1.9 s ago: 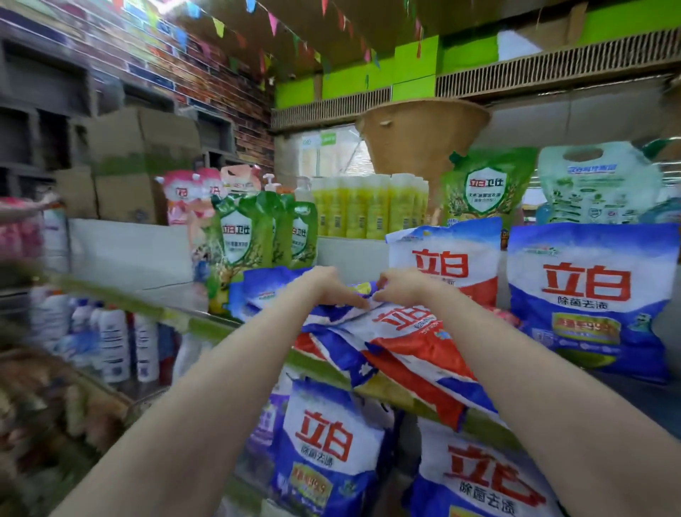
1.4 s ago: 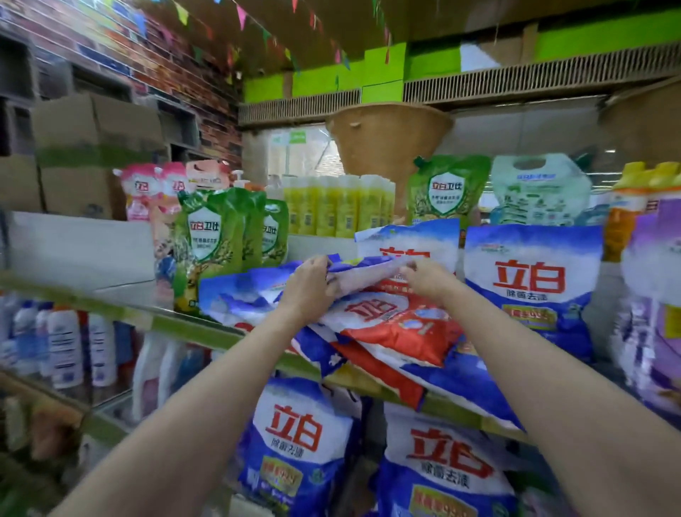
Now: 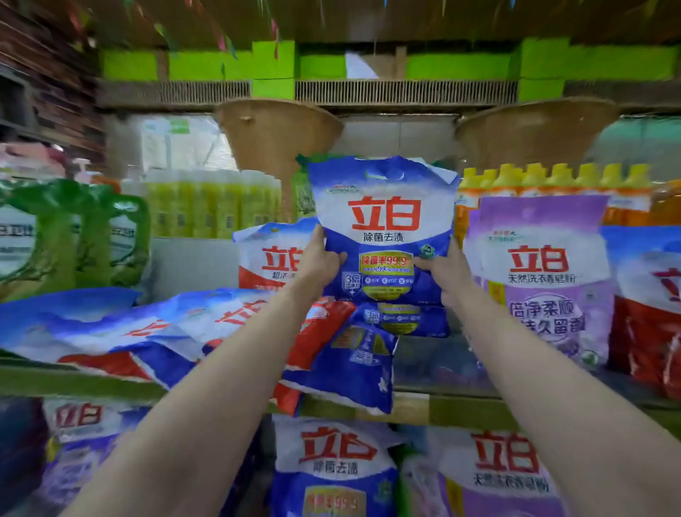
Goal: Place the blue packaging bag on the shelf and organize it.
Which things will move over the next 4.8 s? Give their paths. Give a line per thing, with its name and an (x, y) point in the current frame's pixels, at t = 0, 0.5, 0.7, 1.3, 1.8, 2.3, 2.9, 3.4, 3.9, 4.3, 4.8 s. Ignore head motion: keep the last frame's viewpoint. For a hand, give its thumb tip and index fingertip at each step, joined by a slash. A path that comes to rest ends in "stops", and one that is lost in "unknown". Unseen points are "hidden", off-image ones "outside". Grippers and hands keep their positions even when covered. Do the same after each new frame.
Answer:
blue detergent bag: (385, 229) (391, 279) (393, 281) (402, 282) (402, 282) (402, 282) (402, 282) (402, 282) (402, 282) (402, 282) hidden
red and white detergent bag: (261, 318) (261, 318) (261, 318) (261, 318) (266, 325) (273, 294) (279, 219) (284, 255) (290, 258) stops
blue detergent bag: (340, 357) (340, 357) (340, 357) (340, 357) (340, 357) (340, 357) (340, 357) (340, 357) (340, 357) (339, 345) (370, 265)
left hand: (342, 257)/(325, 235) (351, 291)/(340, 279) (350, 293)/(342, 284) (268, 309)/(250, 304) (197, 314)/(172, 312) (216, 236)/(180, 241) (247, 265)/(234, 253) (240, 283)/(232, 283) (283, 310)/(267, 294) (284, 296)/(274, 296) (329, 274)/(333, 282)
right hand: (406, 261)/(424, 239) (425, 292)/(443, 276) (423, 298)/(449, 280) (333, 284)/(335, 281) (295, 305)/(312, 303) (310, 282)/(309, 278) (296, 280)/(315, 238) (303, 289)/(312, 274) (303, 316)/(313, 311) (317, 307)/(322, 304) (414, 240)/(413, 241)

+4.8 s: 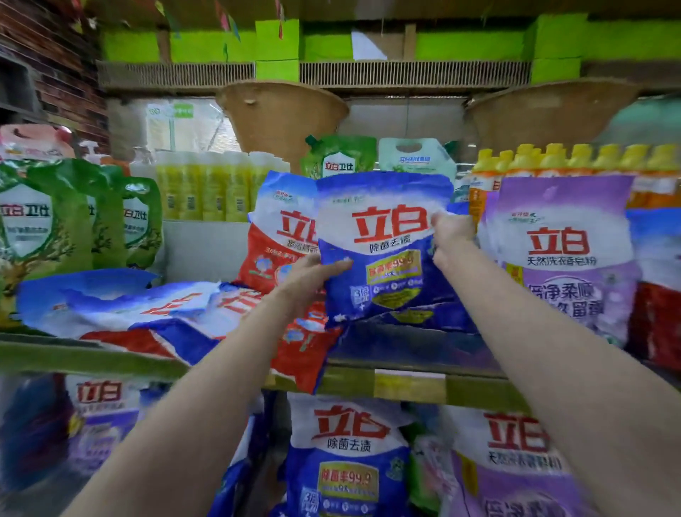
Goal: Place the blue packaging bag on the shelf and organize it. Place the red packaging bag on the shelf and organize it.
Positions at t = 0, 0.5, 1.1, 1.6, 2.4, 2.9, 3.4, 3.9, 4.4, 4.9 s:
blue detergent bag: (385, 247) (414, 258) (414, 279) (410, 281) (422, 277) stops
red and white detergent bag: (261, 325) (261, 325) (261, 325) (261, 325) (261, 325) (301, 340) (363, 310) (415, 300) (368, 227) (297, 254)
left hand: (344, 256)/(348, 264) (361, 243)/(366, 244) (367, 274)/(363, 277) (315, 278)/(315, 275) (197, 310)/(171, 311) (267, 328)/(225, 339) (256, 270)/(261, 269) (213, 269)/(218, 281) (293, 278)/(265, 237) (256, 275)/(238, 252)
right hand: (430, 222)/(430, 223) (452, 274)/(449, 254) (455, 275)/(458, 262) (430, 276)/(434, 256) (289, 314)/(296, 313) (339, 341)/(343, 332) (358, 325)/(356, 327) (352, 338)/(340, 315) (350, 277)/(357, 261) (315, 291)/(325, 284)

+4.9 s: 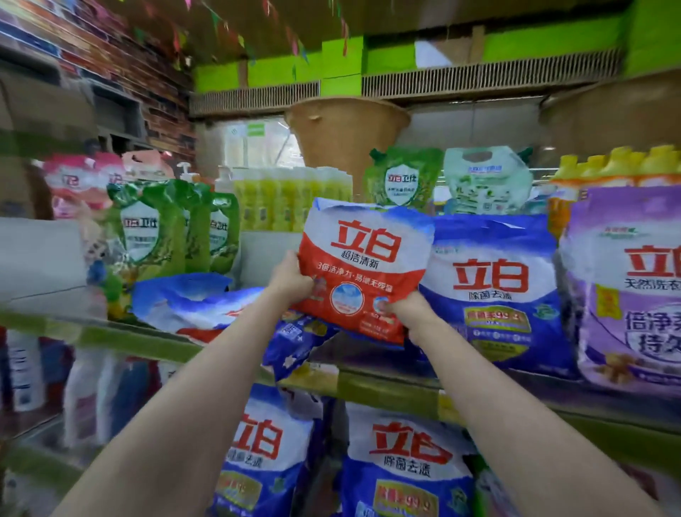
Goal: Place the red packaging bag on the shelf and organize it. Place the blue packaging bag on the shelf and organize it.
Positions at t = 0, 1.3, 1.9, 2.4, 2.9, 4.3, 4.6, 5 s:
red and white detergent bag: (362, 267) (368, 268) (369, 265) (372, 265) (367, 304) stops
blue detergent bag: (255, 320) (255, 320) (263, 322) (277, 316) (236, 273) (495, 294) stops
left hand: (321, 284)/(305, 263) (295, 302)/(287, 304) (228, 315)/(180, 313) (274, 311)/(251, 308) (210, 261)/(205, 250) (459, 346)/(435, 324) (450, 339)/(434, 319) (440, 335)/(424, 326)
right hand: (377, 303)/(386, 296) (401, 306)/(406, 303) (339, 335)/(344, 310) (360, 331)/(355, 311) (315, 296)/(313, 317) (540, 368)/(539, 323) (528, 356)/(550, 323) (555, 353)/(583, 318)

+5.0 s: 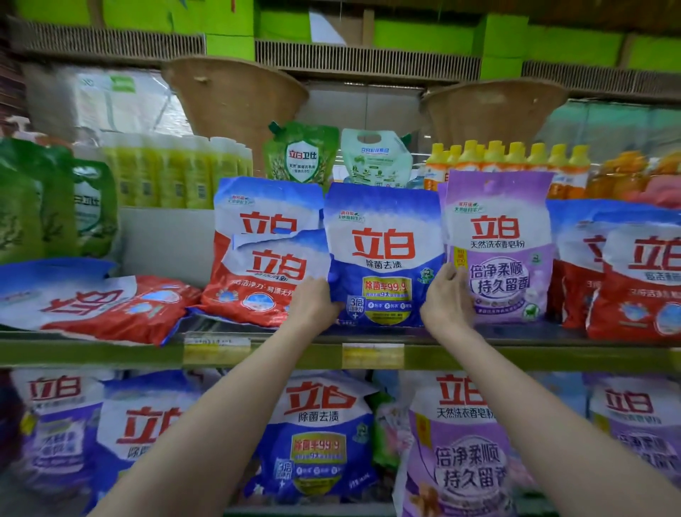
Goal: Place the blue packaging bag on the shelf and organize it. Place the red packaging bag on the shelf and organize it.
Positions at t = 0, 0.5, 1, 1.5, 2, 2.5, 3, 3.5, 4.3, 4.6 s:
red and white detergent bag: (268, 279) (272, 278) (244, 241) (251, 247) (241, 246) (195, 264) stops
red and white detergent bag: (96, 305) (96, 305) (96, 305) (96, 305) (96, 305) (96, 305) (96, 305) (111, 293) (99, 239) (236, 253)
left hand: (343, 299)/(329, 293) (243, 291)/(214, 276) (213, 274)/(210, 256) (231, 286)/(217, 264) (194, 287)/(174, 274) (122, 317)/(87, 309) (86, 345)/(57, 359) (139, 304)/(108, 315) (38, 286)/(9, 268) (184, 281)/(173, 275)
right hand: (428, 301)/(445, 273) (310, 306)/(310, 306) (285, 272)/(310, 256) (288, 286)/(318, 255) (270, 275)/(276, 250) (171, 315)/(185, 277) (121, 357)/(143, 305) (185, 324)/(200, 296) (160, 272)/(178, 283) (266, 296)/(280, 290)

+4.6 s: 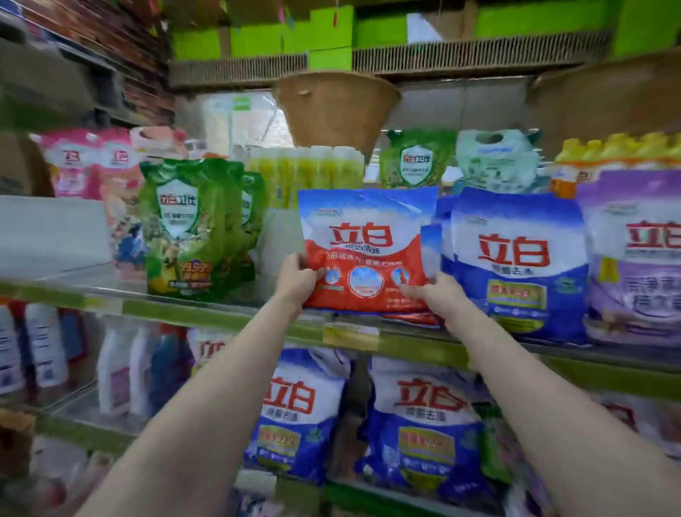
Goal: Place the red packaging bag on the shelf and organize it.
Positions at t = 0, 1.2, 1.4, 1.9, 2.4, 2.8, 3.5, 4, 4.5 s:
red and white detergent bag: (430, 256) (409, 195) (405, 193) (359, 193) (380, 195) (376, 196) hidden hidden hidden
red and white detergent bag: (365, 250) (379, 250) (377, 248) (335, 249) (357, 252) (355, 253) (351, 252) (354, 259) (360, 275)
left hand: (325, 273)/(318, 267) (353, 265)/(360, 262) (348, 263)/(358, 263) (308, 260)/(317, 258) (329, 260)/(337, 261) (323, 276)/(316, 277) (319, 287)/(316, 271) (315, 222)/(317, 218) (322, 237)/(325, 230)
right hand: (395, 291)/(406, 287) (398, 281)/(415, 269) (402, 279)/(400, 268) (355, 271)/(352, 262) (383, 277)/(380, 270) (388, 256)/(401, 251) (373, 289)/(380, 269) (404, 207)/(403, 225) (407, 236)/(404, 241)

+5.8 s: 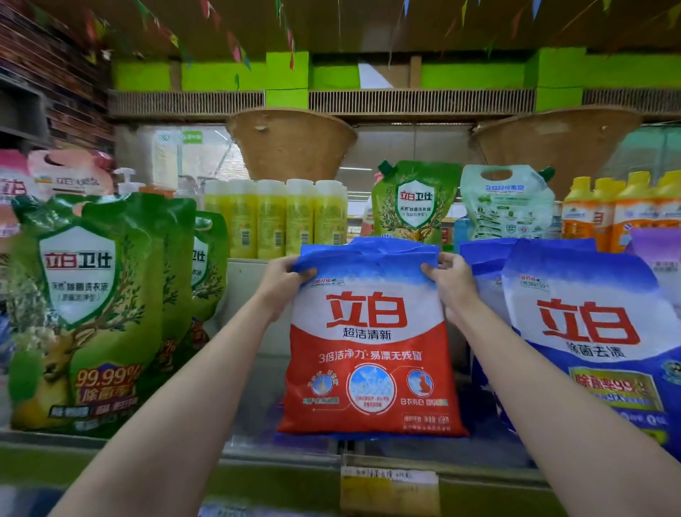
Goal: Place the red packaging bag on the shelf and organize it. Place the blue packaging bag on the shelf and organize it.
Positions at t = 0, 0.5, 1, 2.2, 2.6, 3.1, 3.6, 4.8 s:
blue detergent bag: (591, 341) (591, 341) (591, 341) (591, 341) (577, 348) (558, 344) (544, 337) (538, 339)
red and white detergent bag: (370, 339) (367, 323) (367, 331) (364, 321) stops
left hand: (315, 271)/(319, 261) (313, 255)/(313, 249) (355, 317)/(307, 316) (539, 348)/(511, 354) (504, 329)/(500, 342) (516, 317)/(516, 321) (493, 286)/(484, 280) (491, 255)/(468, 263)
right hand: (419, 264)/(427, 258) (420, 253)/(414, 247) (405, 311)/(410, 306) (630, 348)/(638, 333) (642, 349)/(658, 369) (611, 324)/(606, 317) (609, 306)/(630, 279) (595, 263)/(589, 264)

